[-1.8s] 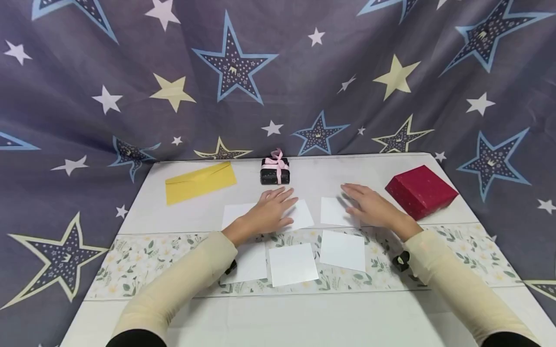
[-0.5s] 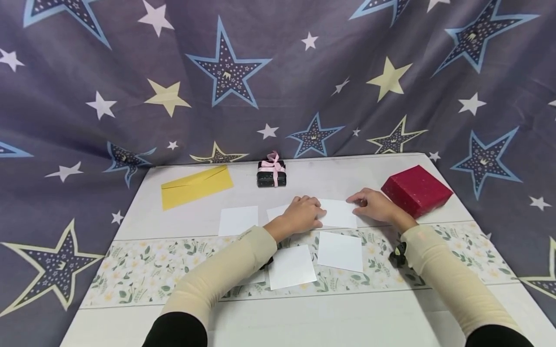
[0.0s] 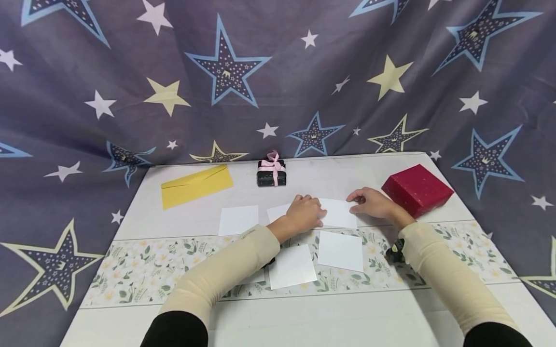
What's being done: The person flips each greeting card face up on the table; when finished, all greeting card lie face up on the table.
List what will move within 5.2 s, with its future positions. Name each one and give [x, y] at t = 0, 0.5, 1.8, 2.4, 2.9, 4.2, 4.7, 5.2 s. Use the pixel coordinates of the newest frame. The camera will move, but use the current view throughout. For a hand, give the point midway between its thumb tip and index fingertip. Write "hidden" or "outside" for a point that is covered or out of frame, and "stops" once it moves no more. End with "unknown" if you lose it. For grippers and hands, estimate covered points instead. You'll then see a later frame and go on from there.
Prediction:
sunflower greeting card: [338, 214] [339, 214] [334, 199] [333, 202] stops
left hand: [318, 220] [317, 220] [311, 196] [313, 204] [314, 207] [307, 211] [312, 240] [315, 251]
right hand: [342, 205] [342, 203] [344, 198] [342, 207] [340, 210] [343, 212] [347, 227] [349, 241]

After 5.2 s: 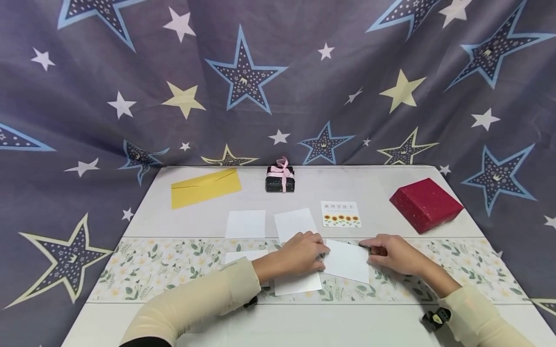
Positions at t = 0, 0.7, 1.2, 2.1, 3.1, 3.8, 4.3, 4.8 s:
greeting card with long red calligraphy: [347, 261] [347, 262] [347, 260] [347, 238] [348, 245] stops
left hand: [322, 258] [323, 262] [322, 251] [322, 238] [328, 245] [324, 249] [322, 244] [295, 226]
right hand: [357, 250] [357, 252] [356, 248] [363, 238] [356, 246] [355, 249] [354, 242] [342, 225]

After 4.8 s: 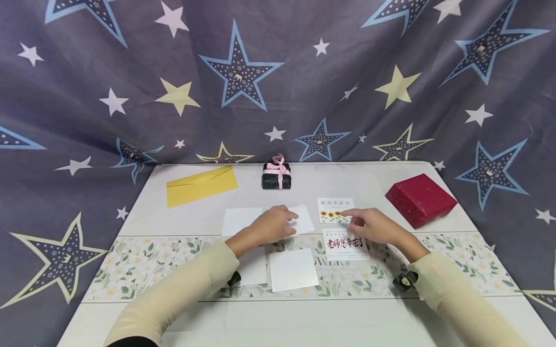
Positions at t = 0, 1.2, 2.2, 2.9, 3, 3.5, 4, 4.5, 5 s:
greeting card with four red characters: [300, 219] [292, 221] [291, 218] [295, 201] [295, 201] [298, 205] [295, 208] stops
left hand: [291, 224] [273, 231] [269, 218] [271, 203] [272, 202] [277, 203] [277, 207] [274, 216] [277, 213]
right hand: [338, 221] [300, 209] [301, 206] [307, 200] [308, 198] [307, 205] [303, 208] stops

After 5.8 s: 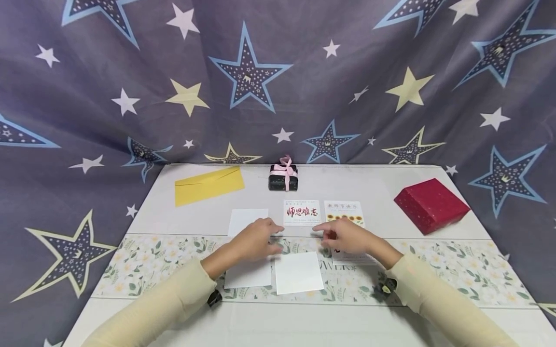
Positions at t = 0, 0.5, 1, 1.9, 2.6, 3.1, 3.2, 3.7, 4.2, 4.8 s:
plum blossom greeting card: [299, 273] [299, 273] [299, 273] [300, 272] [301, 245] [302, 235] [303, 233] [305, 239] [305, 244] [306, 248]
left hand: [278, 239] [276, 264] [278, 273] [277, 269] [274, 243] [278, 231] [279, 230] [281, 233] [285, 238] [286, 242]
right hand: [311, 236] [310, 253] [309, 257] [310, 256] [315, 239] [318, 232] [318, 233] [315, 243] [312, 246] [312, 249]

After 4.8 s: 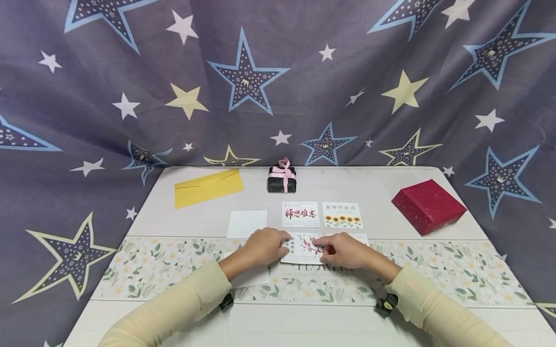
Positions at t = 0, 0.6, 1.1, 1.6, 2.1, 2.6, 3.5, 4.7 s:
left hand: [285, 243] [284, 243] [261, 227] [227, 222] [224, 227] stops
right hand: [310, 250] [308, 249] [295, 226] [277, 215] [262, 212] [261, 213] [258, 213] [255, 207]

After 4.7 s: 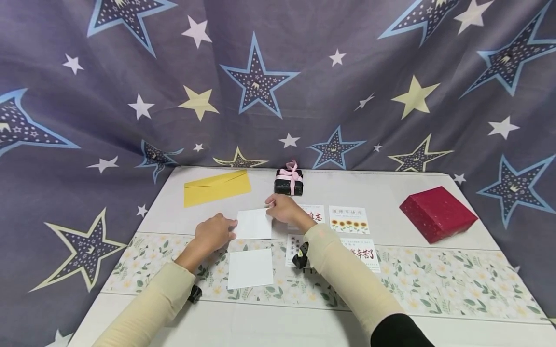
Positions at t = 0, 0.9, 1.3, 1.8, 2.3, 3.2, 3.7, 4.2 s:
pink carnation greeting card: [254, 224] [252, 212] [257, 214] stops
left hand: [232, 228] [231, 215] [233, 208] [245, 208] [247, 209] [247, 211] [240, 219] [232, 244]
right hand: [262, 208] [262, 206] [270, 213] [266, 216] [268, 219] [267, 219] [267, 225] [265, 247]

